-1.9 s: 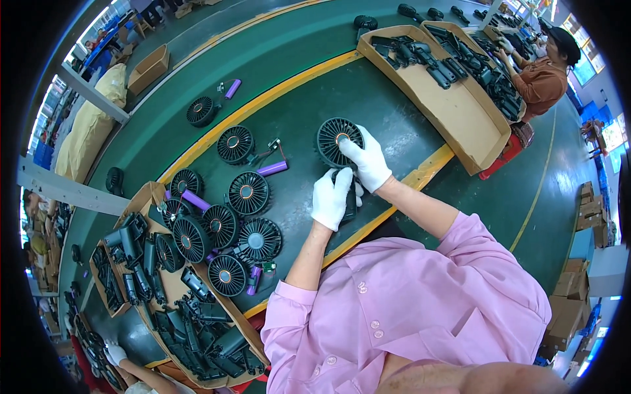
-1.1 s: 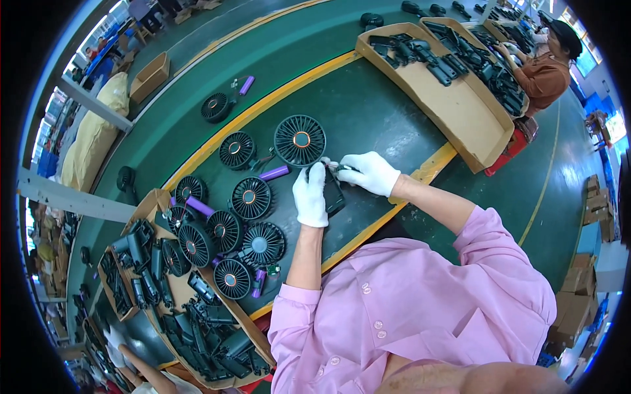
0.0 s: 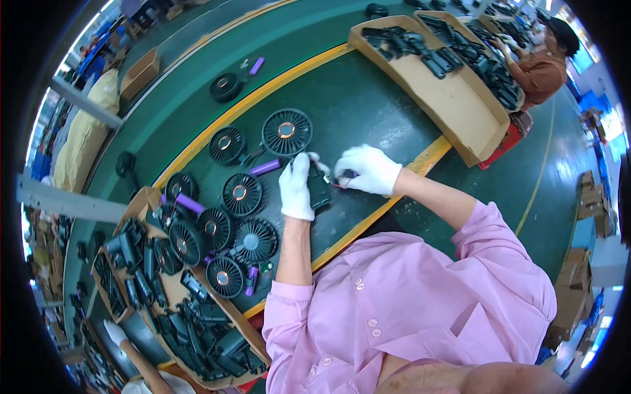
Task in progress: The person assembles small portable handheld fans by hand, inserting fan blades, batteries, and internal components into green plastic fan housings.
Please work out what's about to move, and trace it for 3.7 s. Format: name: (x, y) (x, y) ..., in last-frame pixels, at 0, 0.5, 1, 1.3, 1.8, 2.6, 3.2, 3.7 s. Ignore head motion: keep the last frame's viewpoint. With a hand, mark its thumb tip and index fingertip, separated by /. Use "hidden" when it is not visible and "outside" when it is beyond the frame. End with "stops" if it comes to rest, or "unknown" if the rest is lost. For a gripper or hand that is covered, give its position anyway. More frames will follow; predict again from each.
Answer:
round green fan head with copper ring: (287, 132) (305, 139) (316, 141) (317, 141) (316, 141) (318, 141) (317, 141) (310, 141)
green fan handle housing: (317, 189) (318, 197) (332, 193) (336, 189) (335, 192) (344, 194) (342, 196) (333, 191)
left hand: (301, 155)/(315, 158) (311, 162)/(325, 168) (316, 157)/(337, 166) (320, 155)/(341, 166) (308, 154)/(336, 166) (347, 182)/(343, 171) (343, 184)/(341, 169) (323, 161)/(333, 158)
right hand: (343, 184)/(337, 179) (342, 186)/(328, 188) (338, 173)/(328, 166) (342, 166)/(335, 155) (344, 175)/(330, 166) (345, 180)/(329, 169) (341, 180)/(326, 170) (340, 170)/(322, 142)

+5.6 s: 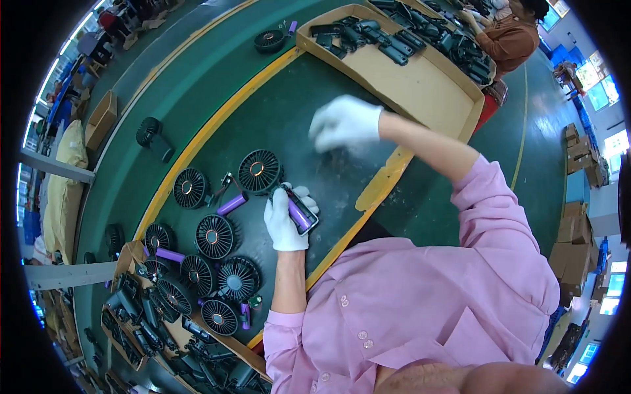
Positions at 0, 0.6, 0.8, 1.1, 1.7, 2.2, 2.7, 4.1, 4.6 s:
round green fan head with copper ring: (259, 171) (253, 165) (254, 165) (250, 174) (244, 182) (239, 181) (245, 180) (256, 171) (238, 193)
green fan handle housing: (299, 211) (296, 204) (295, 204) (292, 213) (286, 216) (275, 219) (289, 220) (297, 205) (282, 216)
green fan handle cover: hidden hidden (341, 22) (302, 181) (291, 200) (268, 213) (289, 217) (294, 202) (280, 215)
left hand: (279, 190)/(287, 187) (277, 190)/(285, 185) (274, 190)/(284, 185) (276, 188)/(284, 180) (282, 181)/(287, 177) (250, 191)/(282, 163) (270, 185)/(295, 171) (308, 180)/(292, 175) (286, 187)/(282, 174)
right hand: (325, 160)/(318, 151) (380, 42)/(382, 39) (344, 49)/(345, 36) (318, 191)/(293, 178) (309, 204)/(301, 188) (302, 208)/(281, 157) (318, 223)/(293, 175) (330, 219)/(306, 182) (305, 203)/(298, 186)

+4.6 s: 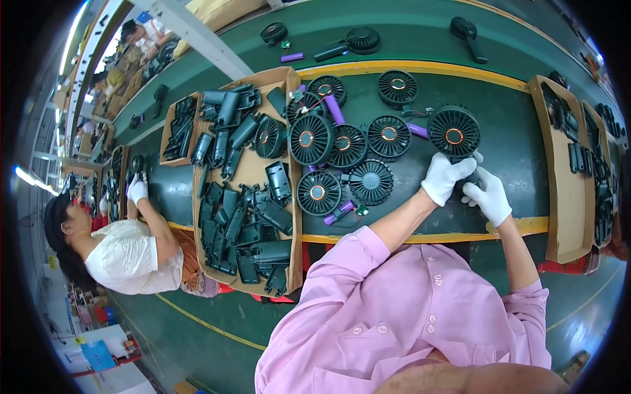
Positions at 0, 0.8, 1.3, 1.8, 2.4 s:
round green fan head with copper ring: (454, 132) (472, 124) (465, 118) (459, 43) (458, 33)
green fan handle housing: (470, 178) (485, 169) (482, 163) (480, 60) (468, 56)
green fan handle cover: (470, 176) (488, 168) (484, 162) (480, 59) (468, 55)
left hand: (471, 164)/(473, 153) (468, 164)/(467, 147) (467, 158)/(466, 147) (474, 168)/(473, 156) (488, 186)/(485, 173)
right hand: (464, 187)/(467, 172) (460, 182)/(459, 182) (460, 184)/(459, 181) (478, 75)/(485, 58) (409, 106)/(416, 64)

